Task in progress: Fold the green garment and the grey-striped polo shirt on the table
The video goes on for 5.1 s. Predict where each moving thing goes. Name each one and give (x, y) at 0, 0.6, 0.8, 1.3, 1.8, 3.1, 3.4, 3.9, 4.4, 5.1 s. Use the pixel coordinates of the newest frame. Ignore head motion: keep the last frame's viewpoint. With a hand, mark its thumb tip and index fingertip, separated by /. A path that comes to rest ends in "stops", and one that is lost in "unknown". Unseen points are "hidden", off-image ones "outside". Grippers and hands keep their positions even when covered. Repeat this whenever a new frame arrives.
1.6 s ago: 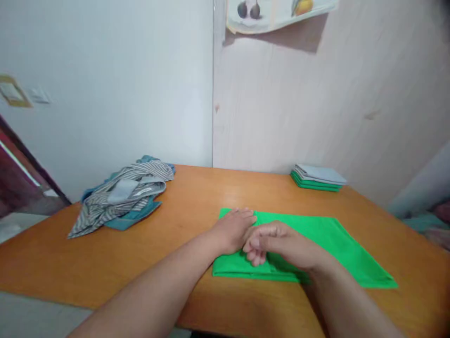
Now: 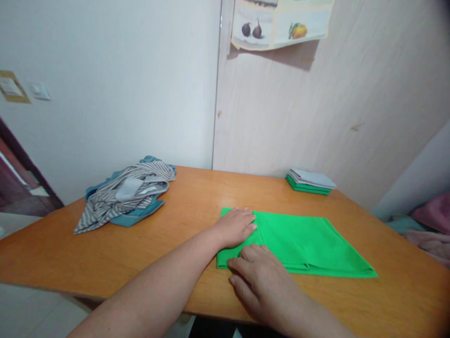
bright green garment: (290, 244) (290, 244) (290, 244) (290, 244) (290, 244) (284, 243) (285, 240) (269, 241) (266, 241) (264, 240)
left hand: (257, 227)/(257, 219) (263, 233)/(260, 221) (265, 235)/(261, 221) (267, 241)/(262, 220) unknown
right hand: (235, 280)/(235, 281) (286, 253)/(277, 240) (269, 285)/(259, 254) (268, 291)/(257, 258) (295, 269)/(289, 245) (332, 230)/(339, 236) (316, 219)/(313, 217) (280, 233)/(277, 225) (268, 225)/(272, 226) (269, 224)/(264, 216)

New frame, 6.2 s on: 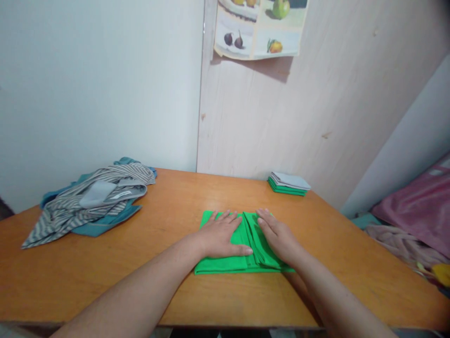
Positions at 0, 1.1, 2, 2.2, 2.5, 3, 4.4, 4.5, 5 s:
bright green garment: (247, 242) (261, 240) (256, 240) (256, 240) (256, 240) (252, 239) (254, 260) (252, 256) (252, 251)
left hand: (252, 253)/(243, 219) (253, 251)/(259, 255) (269, 262)/(257, 224) (269, 263)/(256, 224) (269, 265)/(255, 223) (263, 248)/(253, 221) (235, 225)/(229, 229) (232, 221)/(228, 228) (226, 224)/(226, 227)
right hand: (258, 221)/(255, 212) (297, 266)/(292, 264) (298, 234)/(288, 237) (281, 220)/(272, 216) (256, 223)/(258, 213) (257, 225)/(258, 214) (244, 225)/(241, 212) (241, 222)/(238, 209) (242, 219)/(240, 206)

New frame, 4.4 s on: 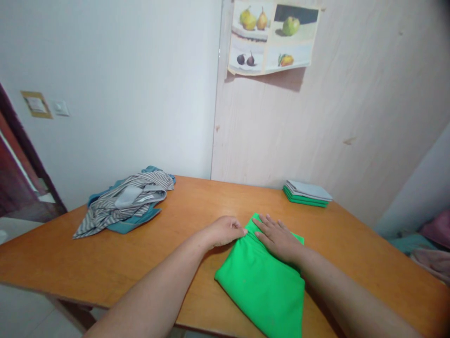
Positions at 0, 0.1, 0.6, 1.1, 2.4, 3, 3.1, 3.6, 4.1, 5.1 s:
bright green garment: (266, 272) (264, 268) (263, 263) (264, 252) (263, 261) (265, 264) (263, 263) (267, 260) (267, 259) (262, 256)
left hand: (246, 233)/(240, 237) (243, 229)/(239, 236) (237, 232)/(238, 234) (234, 237)/(238, 236) (230, 260)/(228, 253) (224, 264)/(229, 260) (226, 255)/(229, 256) (258, 259)/(262, 247) (257, 262)/(260, 247) (242, 244)/(248, 244)
right hand: (255, 235)/(253, 221) (253, 231)/(251, 218) (254, 227)/(252, 215) (238, 259)/(234, 239) (242, 254)/(237, 239) (246, 245)/(240, 232) (265, 231)/(257, 222) (302, 236)/(292, 236) (286, 254)/(283, 258) (273, 227)/(274, 225)

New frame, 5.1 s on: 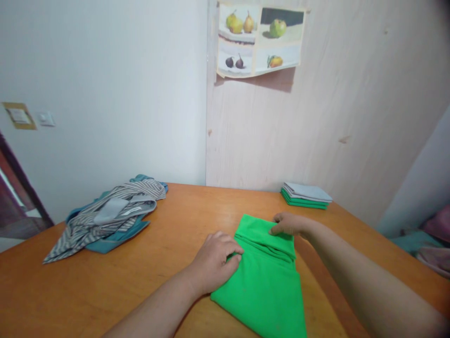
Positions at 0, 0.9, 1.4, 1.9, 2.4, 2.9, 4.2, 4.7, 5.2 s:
bright green garment: (262, 270) (264, 275) (261, 287) (261, 291) (271, 291) (270, 289) (261, 283) (256, 290) (257, 285)
left hand: (239, 258)/(245, 257) (239, 256)/(232, 253) (233, 253)/(235, 244) (222, 242)/(229, 234) (270, 283)/(277, 269) (272, 266)/(274, 262) (257, 313)/(275, 282) (237, 274)/(246, 279) (225, 226)/(229, 227)
right hand: (273, 235)/(273, 232) (281, 255)/(280, 249) (289, 331)/(272, 292) (304, 328)/(288, 294) (296, 305)/(294, 256) (289, 284)/(282, 257) (296, 254)/(288, 253) (258, 282)/(255, 253) (225, 308)/(226, 257)

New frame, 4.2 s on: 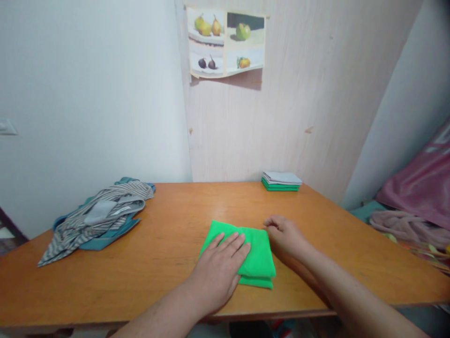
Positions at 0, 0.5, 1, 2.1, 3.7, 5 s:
left hand: (238, 273)/(251, 248) (219, 245)/(226, 248) (210, 213)/(214, 214) (220, 233)/(223, 233) (217, 235)/(220, 236) (217, 215)/(211, 225)
right hand: (269, 227)/(263, 228) (238, 251)/(237, 231) (212, 273)/(212, 236) (228, 254)/(227, 228) (226, 269)/(219, 246) unknown

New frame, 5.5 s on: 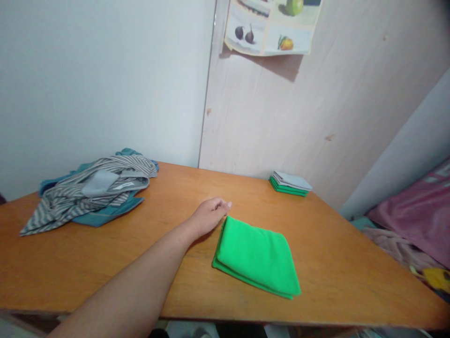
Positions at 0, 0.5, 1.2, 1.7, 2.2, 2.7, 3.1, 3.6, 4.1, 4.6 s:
left hand: (232, 205)/(226, 216) (215, 184)/(225, 196) (222, 193)/(234, 191) (254, 232)/(256, 217) (256, 259)/(247, 221) (255, 263)/(247, 222) (269, 246)/(258, 219) (256, 247)/(243, 220) (255, 248)/(244, 220) (260, 266)/(248, 222)

